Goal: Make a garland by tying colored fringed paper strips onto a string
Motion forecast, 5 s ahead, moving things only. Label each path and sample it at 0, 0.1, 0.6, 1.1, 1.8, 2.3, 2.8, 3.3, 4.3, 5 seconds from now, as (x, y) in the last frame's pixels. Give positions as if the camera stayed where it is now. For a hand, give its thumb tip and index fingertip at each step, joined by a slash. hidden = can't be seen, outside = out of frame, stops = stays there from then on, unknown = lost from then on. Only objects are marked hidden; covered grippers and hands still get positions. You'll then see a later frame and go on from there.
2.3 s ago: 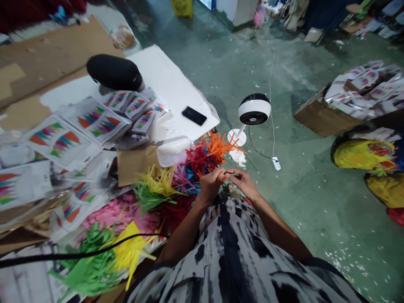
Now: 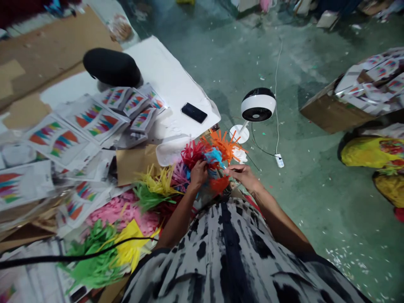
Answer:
orange fringed paper strip: (219, 184) (220, 183) (231, 176) (217, 174) (211, 181) (208, 184) hidden hidden hidden hidden
blue fringed paper strip: (214, 158) (215, 155) (221, 180) (221, 188) (218, 193) (213, 200) (210, 196) (218, 176) (223, 183) (222, 188)
thin white string: (227, 170) (229, 170) (234, 164) (222, 172) (221, 175) (215, 177) (214, 173) (222, 172) (224, 179) (227, 176)
left hand: (205, 167)/(210, 163) (205, 165)/(209, 160) (228, 169)/(227, 170) (219, 163)/(219, 162) (216, 167)/(218, 166) (212, 170)/(211, 170) (214, 171)/(214, 172) (219, 171)/(218, 173) (222, 178)/(222, 180) (228, 184)/(226, 176)
right hand: (223, 170)/(222, 172) (228, 172)/(227, 173) (234, 164)/(232, 166) (221, 173)/(220, 175) (222, 175)/(219, 179) (215, 179)/(215, 179) (214, 177)/(214, 178) (222, 173)/(223, 178) (222, 180)/(224, 185) (228, 177)/(229, 178)

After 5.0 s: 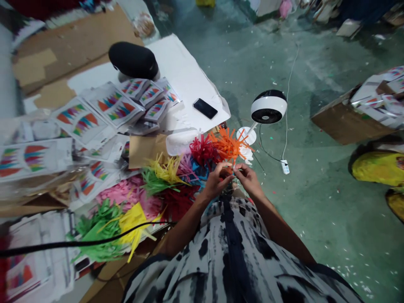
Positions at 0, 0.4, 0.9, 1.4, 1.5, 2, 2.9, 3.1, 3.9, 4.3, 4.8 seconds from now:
orange fringed paper strip: hidden (236, 181) (235, 179) (234, 176) (231, 173) (228, 177) (221, 185) hidden hidden hidden hidden
blue fringed paper strip: (229, 176) (225, 180) (222, 177) (218, 176) (218, 174) (219, 172) (219, 180) (216, 183) (224, 180) (224, 180) (221, 182)
red fringed paper strip: hidden (201, 153) (202, 150) (204, 147) (210, 150) (219, 162) (222, 169) (223, 171) (232, 169) (230, 171) (226, 174)
thin white string: (234, 168) (243, 170) (237, 168) (233, 163) (230, 163) (226, 165) (229, 164) (230, 160) (232, 166) (229, 165) (230, 164)
left hand: (234, 176)/(232, 168) (223, 171)/(225, 172) (211, 161)/(214, 160) (205, 143)/(206, 139) (213, 148)/(215, 143) (222, 152)/(223, 148) (226, 159)/(226, 160) (225, 160)/(225, 162) (229, 164)/(230, 166) (228, 167)/(231, 167) (228, 169)/(228, 160)
right hand: (234, 169)/(235, 171) (244, 166)/(244, 168) (236, 167)/(236, 171) (233, 165)/(232, 167) (230, 165)/(230, 167) (225, 167)/(226, 170) (229, 165)/(229, 170) (230, 164)/(231, 166) (230, 166)/(231, 168) (229, 166)/(229, 164) (228, 165)/(228, 168)

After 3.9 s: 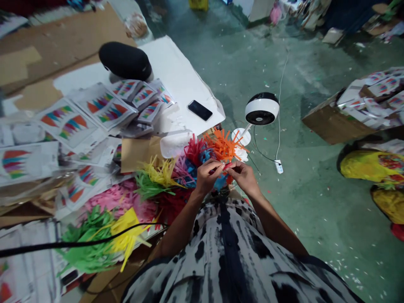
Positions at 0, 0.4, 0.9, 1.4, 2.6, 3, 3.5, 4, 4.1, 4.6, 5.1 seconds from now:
blue fringed paper strip: (220, 182) (220, 182) (217, 184) (210, 173) (214, 180) (215, 182) (215, 184) (215, 187) (216, 186) (215, 186) hidden
red fringed paper strip: (227, 171) (225, 173) (221, 176) (204, 184) (204, 187) (203, 189) (206, 191) (203, 194) (204, 195) (203, 194) (206, 190)
pink fringed paper strip: hidden hidden (180, 168) (180, 168) (207, 173) (206, 177) (209, 177) (207, 179) (208, 178) stops
thin white string: (227, 168) (224, 167) (225, 166) (225, 167) (210, 166) (212, 168) stops
left hand: (224, 166)/(226, 168) (223, 169)/(226, 169) (224, 171)/(223, 162) (206, 177)/(207, 177) (210, 157)/(212, 155) (208, 158)/(212, 162) (207, 161)/(210, 158) (207, 162)/(210, 160) (207, 162)/(210, 162) (206, 163)/(206, 164) (207, 163)/(206, 164)
right hand: (225, 168)/(226, 170) (225, 168)/(225, 166) (224, 167)/(224, 170) (224, 167)/(226, 172) (209, 170)/(210, 172) stops

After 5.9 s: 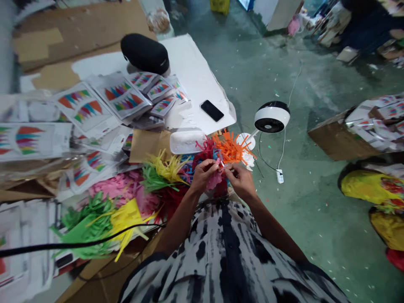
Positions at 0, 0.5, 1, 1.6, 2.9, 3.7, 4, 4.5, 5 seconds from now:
red fringed paper strip: (220, 189) (221, 190) (218, 192) (214, 196) hidden hidden hidden hidden hidden
pink fringed paper strip: (215, 178) (216, 181) (219, 181) (214, 185) hidden hidden hidden (207, 197) (216, 187)
yellow fringed paper strip: (167, 167) (167, 167) (167, 167) (167, 167) (209, 170) (211, 186) (208, 189) (211, 179) (218, 165)
thin white string: (223, 167) (224, 168) (225, 170) (226, 173) (209, 171) (217, 174) (216, 175) (214, 170) (219, 168)
left hand: (219, 165)/(219, 166) (222, 168)/(221, 169) (225, 175)/(223, 173) (220, 182)/(218, 181) (208, 165)/(211, 164) (212, 167)/(213, 165) (214, 169)/(214, 169) (213, 165)/(210, 167) (216, 167)/(213, 168)
right hand: (226, 170)/(225, 174) (226, 173)/(226, 178) (224, 174)/(224, 171) (226, 169)/(226, 172) (208, 176)/(208, 178) (219, 178)/(219, 182) (216, 179)/(217, 183) (215, 175)/(215, 177) (217, 169)/(218, 172)

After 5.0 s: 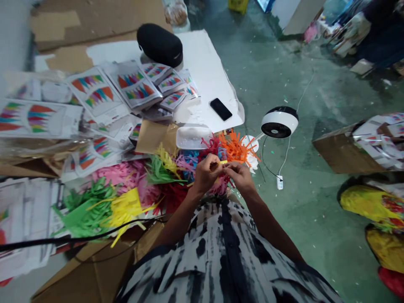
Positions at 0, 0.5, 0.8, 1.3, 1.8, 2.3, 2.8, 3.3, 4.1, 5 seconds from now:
orange fringed paper strip: hidden hidden hidden hidden hidden hidden hidden (229, 196) (229, 187) (217, 183)
blue fringed paper strip: hidden hidden hidden hidden hidden hidden (234, 201) (222, 198) (219, 192) (212, 188)
red fringed paper strip: hidden hidden hidden hidden (221, 184) (223, 186) (222, 203) (211, 195) hidden hidden
pink fringed paper strip: (219, 185) (222, 185) (220, 184) (220, 184) (217, 191) (214, 198) (211, 205) hidden hidden hidden
yellow fringed paper strip: (222, 164) (222, 168) (216, 168) (221, 168) (217, 176) (215, 180) (212, 183) (220, 172) (206, 182) (207, 187)
green fringed paper strip: hidden hidden hidden hidden hidden (159, 172) (159, 172) (159, 172) (159, 172) (210, 165)
thin white string: (225, 167) (229, 167) (228, 166) (222, 167) (220, 164) (225, 163) (232, 162) (231, 161) (228, 163) (214, 166)
left hand: (221, 165)/(219, 166) (226, 169)/(225, 168) (228, 166)/(225, 167) (221, 161)/(221, 164) (217, 158)/(218, 161) (224, 160)/(224, 161) (227, 176)/(228, 176) (230, 182)/(228, 175) (200, 176)/(203, 173) (214, 162)/(213, 159)
right hand: (223, 167)/(223, 171) (225, 166)/(225, 170) (225, 167)/(224, 171) (221, 171)/(221, 172) (221, 167)/(223, 172) (224, 166)/(224, 169) (230, 159)/(231, 162) (230, 160)/(232, 163) (227, 159)/(229, 162) (213, 169)/(215, 172)

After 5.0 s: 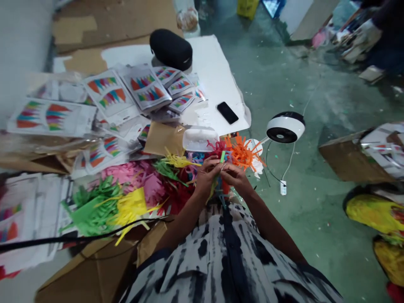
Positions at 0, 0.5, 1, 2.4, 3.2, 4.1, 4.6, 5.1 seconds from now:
orange fringed paper strip: (225, 187) (234, 190) (232, 191) hidden hidden hidden hidden hidden
blue fringed paper strip: (220, 192) (229, 199) (226, 198) (235, 194) (233, 193) (239, 189) hidden hidden
yellow fringed paper strip: (214, 190) (216, 194) (216, 193) (222, 191) (224, 189) hidden hidden hidden
green fringed paper strip: (219, 168) (227, 176) (225, 176) (232, 178) (230, 177) (231, 180) (212, 175) (212, 182)
thin white string: (223, 169) (234, 174) (232, 174) (238, 173) (235, 168) (248, 174) (244, 176) (251, 181)
left hand: (223, 166)/(221, 163) (233, 162)/(233, 160) (232, 166)/(229, 166) (237, 178)/(232, 172) (234, 166)/(236, 166) (233, 182)/(234, 161) (243, 189)/(245, 189) (242, 185)/(241, 185)
right hand: (221, 173)/(223, 175) (235, 175)/(234, 179) (232, 175)/(232, 179) (237, 174)/(238, 176) (235, 175)/(235, 170) (245, 172)/(243, 173) (245, 179)/(245, 181) (258, 182)/(257, 184)

